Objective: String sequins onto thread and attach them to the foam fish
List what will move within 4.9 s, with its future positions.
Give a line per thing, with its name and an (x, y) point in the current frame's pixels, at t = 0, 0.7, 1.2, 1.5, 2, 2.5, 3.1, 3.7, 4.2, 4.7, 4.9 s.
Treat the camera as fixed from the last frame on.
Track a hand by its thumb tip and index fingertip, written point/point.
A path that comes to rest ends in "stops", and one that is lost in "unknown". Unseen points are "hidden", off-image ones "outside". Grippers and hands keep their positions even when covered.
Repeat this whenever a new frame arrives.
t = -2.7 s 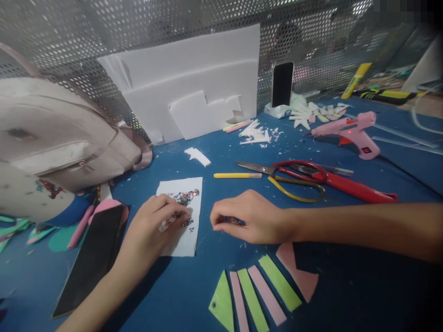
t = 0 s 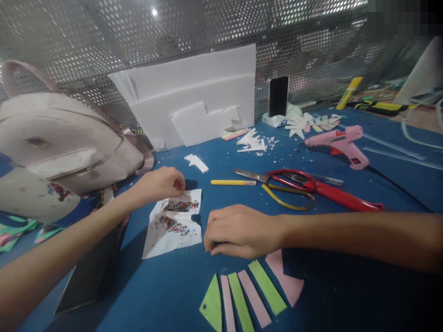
white paper sheet with sequins: (174, 222) (174, 213) stops
thin thread strung with sequins: hidden (240, 237) (239, 236) (238, 234) (239, 235) (239, 235) (239, 235) (239, 235) (232, 223) stops
left hand: (178, 191)/(180, 194) (174, 182)/(174, 179) (197, 228)/(196, 225) (193, 223)/(191, 220) (193, 226)/(193, 224) (193, 226)/(193, 225) (193, 227)/(193, 225) (192, 225)/(194, 227) stops
right hand: (214, 256)/(213, 255) (212, 222)/(214, 224) (215, 218)/(217, 220) (216, 216)/(218, 217) (215, 216)/(217, 217) (216, 217)/(218, 218) (215, 217)/(218, 218) (216, 218)/(218, 219) (215, 226)/(216, 227) stops

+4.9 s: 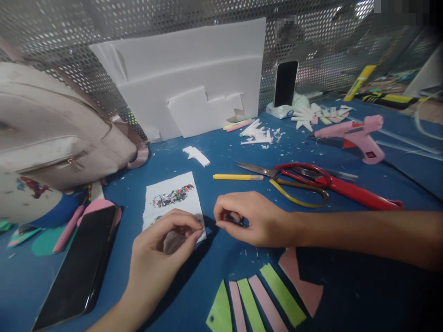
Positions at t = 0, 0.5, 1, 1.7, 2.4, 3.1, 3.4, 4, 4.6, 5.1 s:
thin thread strung with sequins: (242, 223) (234, 237) (236, 233) (233, 232) (241, 234) (243, 236) (243, 237) (243, 226) (242, 231) (242, 232)
left hand: (197, 230)/(199, 233) (212, 244)/(210, 253) (206, 244)/(211, 249) (200, 240)/(206, 245) (191, 225)/(195, 227) (208, 231)/(210, 231) (210, 229)/(212, 235) (196, 234)/(195, 230) stops
right hand: (221, 225)/(223, 225) (220, 244)/(217, 244) (223, 235)/(225, 240) (219, 243)/(217, 243) (219, 210)/(222, 215) (218, 211)/(222, 216) (218, 211)/(222, 217) (226, 227)/(229, 232) (230, 230)/(234, 235) (229, 231)/(234, 237)

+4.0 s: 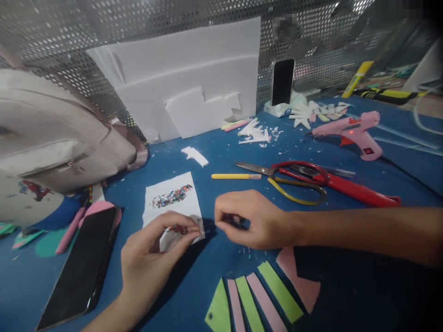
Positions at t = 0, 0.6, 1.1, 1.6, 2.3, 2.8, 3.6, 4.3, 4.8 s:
thin thread strung with sequins: (240, 224) (240, 230) (239, 230) (239, 230) (239, 231) (237, 233) (227, 240) (229, 239) (227, 243)
left hand: (194, 233)/(192, 229) (194, 236)/(191, 228) (194, 236)/(190, 228) (194, 237)/(192, 228) (194, 236)/(194, 228) (196, 237)/(201, 231) (210, 246)/(207, 251) (217, 256)/(220, 264) (212, 253)/(214, 260)
right hand: (223, 225)/(226, 231) (227, 229)/(231, 234) (227, 230)/(231, 236) (227, 230)/(231, 235) (226, 232)/(230, 236) (225, 232)/(230, 239) (221, 243)/(218, 245) (227, 239)/(222, 240) (221, 247)/(219, 249)

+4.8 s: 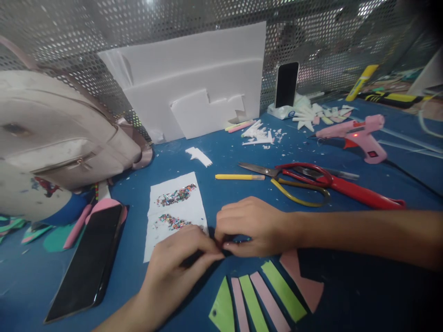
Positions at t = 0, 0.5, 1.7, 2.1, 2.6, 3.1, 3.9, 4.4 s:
thin thread strung with sequins: (231, 242) (232, 225) (231, 224) (232, 223) (238, 218) (237, 217) (241, 222) (242, 227)
left hand: (217, 250)/(219, 258) (210, 237)/(210, 243) (201, 226)/(206, 230) (203, 226)/(208, 230) (187, 220)/(192, 220) (186, 230)/(187, 237) (200, 231)/(200, 237) (197, 233)/(194, 228)
right hand: (226, 245)/(223, 247) (220, 234)/(219, 230) (222, 231)/(217, 230) (220, 235)/(220, 232) (223, 224)/(221, 227) (221, 225)/(221, 226) (226, 229)/(227, 227) (230, 230)/(231, 232)

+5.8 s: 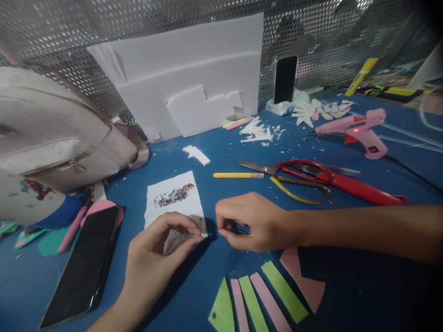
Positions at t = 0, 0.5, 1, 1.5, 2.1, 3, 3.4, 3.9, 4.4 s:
thin thread strung with sequins: (239, 230) (240, 230) (240, 229) (240, 229) (240, 230) (233, 237) (231, 241) stops
left hand: (197, 235)/(193, 232) (198, 237)/(195, 232) (194, 235)/(192, 230) (195, 235)/(192, 230) (195, 235)/(192, 230) (207, 247)/(205, 242) (213, 249)/(207, 246) (212, 250)/(210, 248) (215, 255)/(212, 255)
right hand: (228, 232)/(229, 235) (229, 234)/(230, 236) (229, 233)/(230, 235) (228, 233)/(228, 233) (228, 233)/(229, 233) (225, 240)/(224, 242) (223, 245)/(222, 247) (226, 245)/(220, 246) (230, 245)/(226, 249)

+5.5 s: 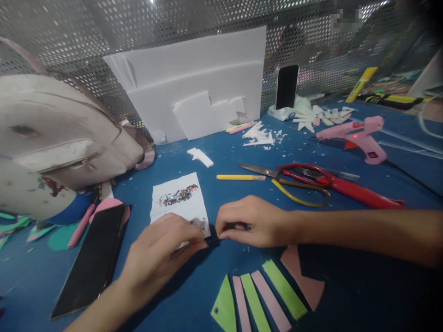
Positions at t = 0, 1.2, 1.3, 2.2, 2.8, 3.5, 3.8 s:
thin thread strung with sequins: (237, 229) (237, 226) (237, 226) (237, 226) (240, 214) (242, 213) (242, 223)
left hand: (200, 240)/(201, 241) (161, 232)/(159, 241) unknown
right hand: (223, 238)/(224, 239) (222, 235)/(225, 239) (222, 235)/(225, 238) (222, 235)/(225, 239) (220, 220)/(222, 222) (221, 220)/(224, 221) (227, 229)/(227, 233)

